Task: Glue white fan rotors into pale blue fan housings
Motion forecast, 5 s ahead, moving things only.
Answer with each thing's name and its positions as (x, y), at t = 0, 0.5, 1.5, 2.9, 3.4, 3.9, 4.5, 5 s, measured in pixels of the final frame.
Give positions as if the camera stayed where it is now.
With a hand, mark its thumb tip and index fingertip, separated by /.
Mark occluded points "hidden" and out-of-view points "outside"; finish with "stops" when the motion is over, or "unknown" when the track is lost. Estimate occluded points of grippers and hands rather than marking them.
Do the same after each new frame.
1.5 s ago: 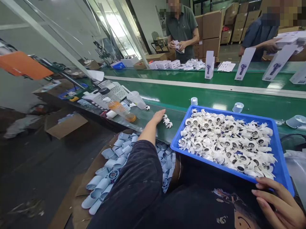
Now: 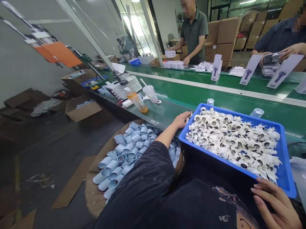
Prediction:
pale blue fan housing: hidden hidden hidden (149, 160) (154, 150) (214, 162) (276, 203) (265, 191)
small bunch of white fan rotors: (184, 119) (185, 117) (193, 113) hidden hidden hidden hidden hidden
left hand: (190, 123)/(192, 113) (186, 115)/(184, 114) (193, 109)/(192, 106) (161, 160)/(157, 157) (157, 147)/(153, 147) (214, 172)/(215, 152) (302, 227)/(280, 201) (269, 206)/(269, 179)
right hand: (257, 200)/(253, 193) (266, 211)/(258, 206) (275, 215)/(266, 209) unknown

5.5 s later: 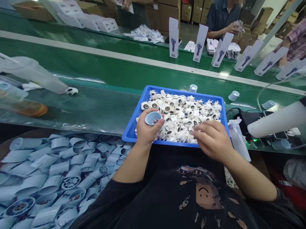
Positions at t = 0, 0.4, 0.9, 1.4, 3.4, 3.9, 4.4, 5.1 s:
white glue dispenser with green cap: (284, 118) (284, 118) (284, 118) (284, 118) (284, 118) (284, 118) (294, 133) outside
pale blue fan housing: (153, 119) (157, 118) (153, 117) (170, 144) (182, 89) stops
pale blue fan housing: hidden hidden hidden hidden hidden hidden (119, 144) (202, 161)
left hand: (165, 119)/(156, 111) (166, 118)/(159, 111) (162, 123)/(150, 110) (176, 150)/(176, 131) (106, 182)/(111, 179) unknown
right hand: (190, 134)/(184, 134) (178, 117)/(174, 115) (174, 117)/(173, 115) (174, 144)/(170, 140) (192, 170)/(186, 166) (269, 150)/(277, 145) outside/(275, 118) unknown

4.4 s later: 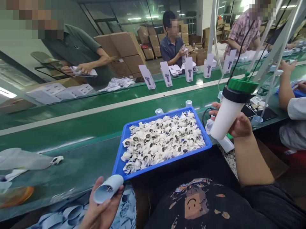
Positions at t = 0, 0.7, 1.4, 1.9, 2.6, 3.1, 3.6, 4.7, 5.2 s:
white glue dispenser with green cap: (230, 111) (203, 112) (207, 111) (209, 107) (221, 88) stops
pale blue fan housing: (108, 189) (183, 169) (190, 166) (189, 166) (150, 151) (142, 150) (168, 158) (168, 164) (173, 164)
white fan rotor: hidden hidden hidden hidden hidden (170, 139) (178, 151) (173, 162) (176, 164)
left hand: (115, 192)/(105, 175) (194, 176)/(186, 155) (201, 168)/(195, 161) (197, 173)/(191, 151) (159, 151)/(154, 144) (155, 150)/(144, 143) (178, 163)/(173, 146) (176, 164)/(173, 152) (177, 167)/(176, 153)
right hand: (236, 116)/(219, 105) (213, 118)/(189, 116) (203, 125)/(189, 122) (211, 114)/(194, 117) (171, 134)/(168, 130) (170, 142)/(169, 138) (178, 154)/(176, 149) (174, 164)/(170, 160) (171, 172)/(165, 156)

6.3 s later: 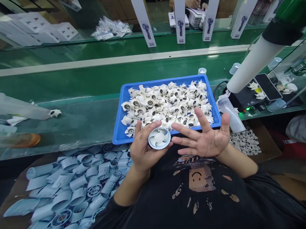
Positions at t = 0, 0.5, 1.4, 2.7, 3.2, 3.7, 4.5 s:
white glue dispenser with green cap: (259, 53) (259, 53) (259, 53) (259, 53) (259, 53) (282, 77) hidden
pale blue fan housing: (159, 138) (164, 140) (176, 132) (193, 68) stops
pale blue fan housing: hidden hidden hidden hidden hidden (88, 145) (194, 136)
white fan rotor: (159, 137) (164, 140) (176, 132) hidden hidden hidden hidden
left hand: (171, 140)/(158, 124) (176, 144)/(166, 126) (180, 138)/(175, 118) unknown
right hand: (206, 110)/(185, 112) (206, 130)/(185, 111) (187, 148)/(182, 137) (194, 136)/(191, 136) (276, 87)/(291, 69) (297, 87)/(258, 64) unknown

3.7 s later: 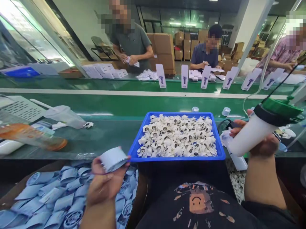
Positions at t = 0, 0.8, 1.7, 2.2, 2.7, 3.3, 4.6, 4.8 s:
white glue dispenser with green cap: (261, 127) (227, 121) (230, 118) (240, 124) stops
pale blue fan housing: (114, 159) (198, 166) (199, 162) (166, 143) (171, 143) (162, 142) (160, 149) (170, 157)
left hand: (111, 170)/(101, 157) (210, 170)/(207, 153) (203, 169)/(202, 145) (174, 145)/(169, 135) (175, 145)/(172, 135) (169, 144)/(162, 134) (168, 150)/(158, 137) (176, 162)/(168, 142)
right hand: (272, 135)/(246, 115) (267, 114)/(214, 121) (249, 113)/(227, 108) unknown

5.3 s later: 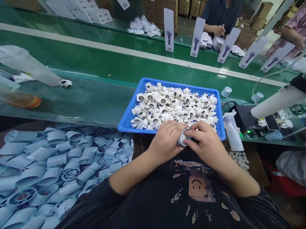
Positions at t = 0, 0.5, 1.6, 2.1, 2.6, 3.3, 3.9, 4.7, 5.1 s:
white glue dispenser with green cap: (281, 100) (281, 100) hidden hidden (276, 108) (284, 82) (256, 88) (263, 103) (278, 107)
pale blue fan housing: (183, 137) (185, 129) (195, 83) stops
pale blue fan housing: hidden hidden hidden hidden hidden (205, 139) (204, 132) (187, 118) (155, 108)
white fan rotor: (185, 137) (187, 127) hidden hidden hidden hidden hidden hidden hidden
left hand: (186, 139)/(191, 128) (191, 134)/(191, 119) (4, 90)/(46, 119) unknown
right hand: (184, 137)/(183, 135) (191, 145)/(191, 131) unknown

